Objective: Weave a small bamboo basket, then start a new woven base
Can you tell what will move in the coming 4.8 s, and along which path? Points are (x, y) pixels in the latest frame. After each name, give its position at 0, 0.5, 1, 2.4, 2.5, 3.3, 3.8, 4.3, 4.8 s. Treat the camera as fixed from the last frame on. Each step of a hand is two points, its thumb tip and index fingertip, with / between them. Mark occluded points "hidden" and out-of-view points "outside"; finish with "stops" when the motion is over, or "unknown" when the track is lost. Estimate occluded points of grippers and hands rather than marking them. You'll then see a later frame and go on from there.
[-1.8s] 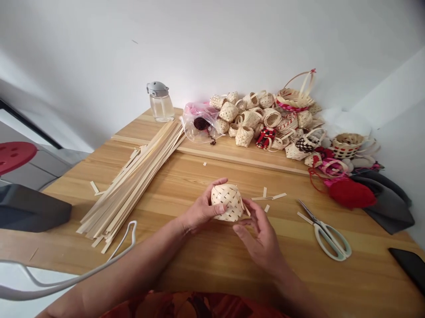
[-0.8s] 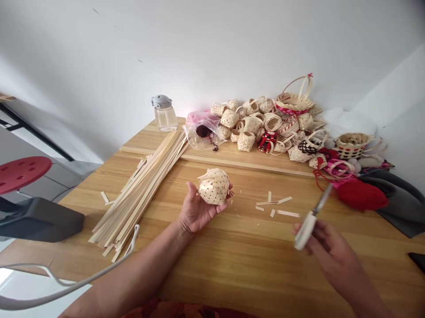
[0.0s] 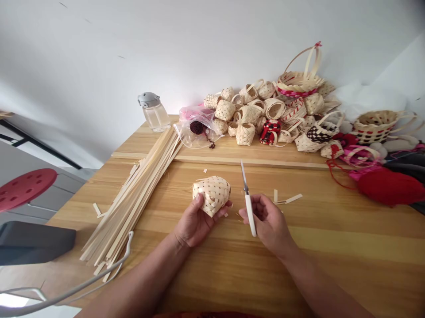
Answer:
small woven bamboo basket: (212, 194) (203, 188) (205, 189) (208, 190) (208, 189) (207, 188) (209, 190) (209, 191) (203, 186)
white-handled scissors: (248, 200) (240, 209) (241, 208) (246, 208) (246, 208) (246, 209) (244, 212) (244, 213) (241, 214)
left hand: (204, 192)/(216, 183) (193, 188)/(203, 174) (201, 194)/(206, 175) (210, 203)/(210, 178) (208, 200)/(209, 179) (210, 202)/(207, 177) (212, 204)/(209, 179) (209, 202)/(210, 179) (196, 194)/(204, 176)
right hand: (239, 211)/(246, 204) (238, 220)/(245, 210) (240, 218)/(245, 213) (250, 213)/(251, 218) (249, 212)/(251, 218) (245, 218)/(253, 221) (240, 221)/(248, 226) (239, 220)/(251, 228) (238, 225)/(246, 223)

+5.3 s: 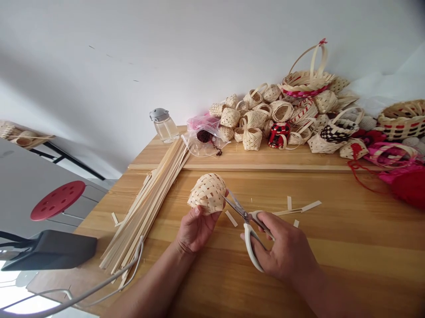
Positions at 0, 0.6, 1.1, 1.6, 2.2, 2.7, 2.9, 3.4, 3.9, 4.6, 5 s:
small woven bamboo basket: (208, 193) (213, 195) stops
white-handled scissors: (250, 223) (244, 224) (243, 231) (245, 225) (246, 226) (251, 223) (252, 221) (252, 222) (255, 221) (253, 221) (249, 220)
left hand: (202, 203)/(209, 182) (209, 209)/(213, 187) (203, 208)/(213, 186) (209, 212)/(213, 187) (214, 215)/(214, 189) (213, 211)/(212, 187) (219, 215)/(211, 185) (221, 220)/(214, 187) (214, 214)/(213, 186) (213, 216)/(216, 187) (212, 215)/(216, 188)
right hand: (249, 234)/(256, 228) (243, 235)/(253, 239) (237, 245)/(247, 253) (245, 235)/(253, 240) (243, 233)/(254, 243) (248, 231)/(261, 236) (252, 230)/(263, 231) (251, 230)/(267, 239) (254, 229)/(270, 235) (250, 233)/(261, 238) (247, 232)/(260, 238)

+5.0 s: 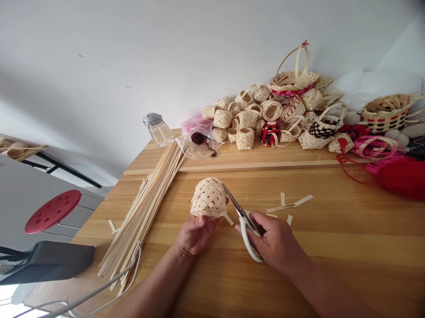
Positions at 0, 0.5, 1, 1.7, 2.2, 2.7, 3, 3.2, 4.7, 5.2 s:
left hand: (206, 215)/(211, 188) (203, 213)/(208, 187) (212, 217)/(204, 184) (207, 215)/(205, 185) (210, 211)/(206, 186) (214, 214)/(204, 185) (213, 213)/(204, 184) (212, 210)/(205, 184) (216, 214)/(199, 181) (220, 220)/(206, 182)
right hand: (242, 230)/(255, 234) (243, 231)/(252, 235) (243, 228)/(260, 233) (242, 234)/(252, 242) (244, 228)/(261, 234) (243, 227)/(258, 234) (246, 224)/(259, 233) (246, 226)/(260, 235) (249, 226)/(255, 219) (246, 226)/(266, 229)

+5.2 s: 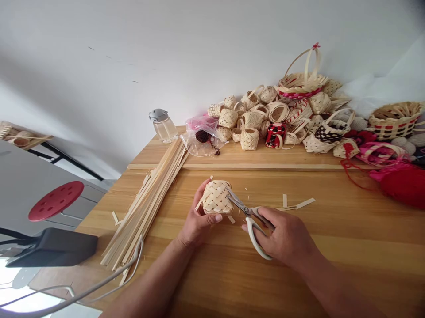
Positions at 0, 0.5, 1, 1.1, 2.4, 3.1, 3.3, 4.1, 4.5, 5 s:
right hand: (247, 225)/(267, 229) (247, 230)/(262, 235) (248, 224)/(265, 230) (247, 224)/(265, 230) (247, 224)/(265, 229) (246, 232)/(263, 236) (247, 225)/(266, 228) (247, 226)/(262, 231) (248, 226)/(259, 220) (247, 231)/(263, 233)

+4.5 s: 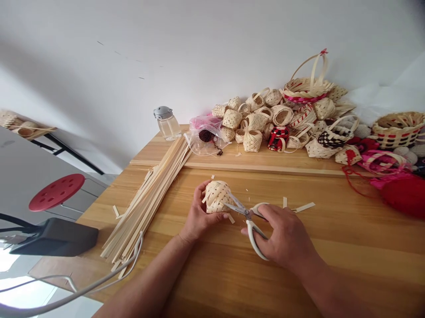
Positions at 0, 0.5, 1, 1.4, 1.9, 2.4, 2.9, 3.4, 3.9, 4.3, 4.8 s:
left hand: (228, 216)/(211, 183) (230, 219)/(214, 184) (228, 219)/(218, 185) (227, 215)/(215, 182) (226, 215)/(214, 182) (225, 214)/(212, 184) (225, 213)/(215, 185) (229, 215)/(211, 180) (233, 223)/(217, 185) stops
right hand: (249, 227)/(260, 222) (247, 231)/(263, 234) (247, 228)/(254, 237) (247, 227)/(266, 234) (245, 226)/(263, 233) (244, 231)/(265, 236) (246, 226)/(264, 232) (248, 225)/(258, 220) (249, 226)/(265, 230) (248, 225)/(264, 229) (247, 224)/(262, 229)

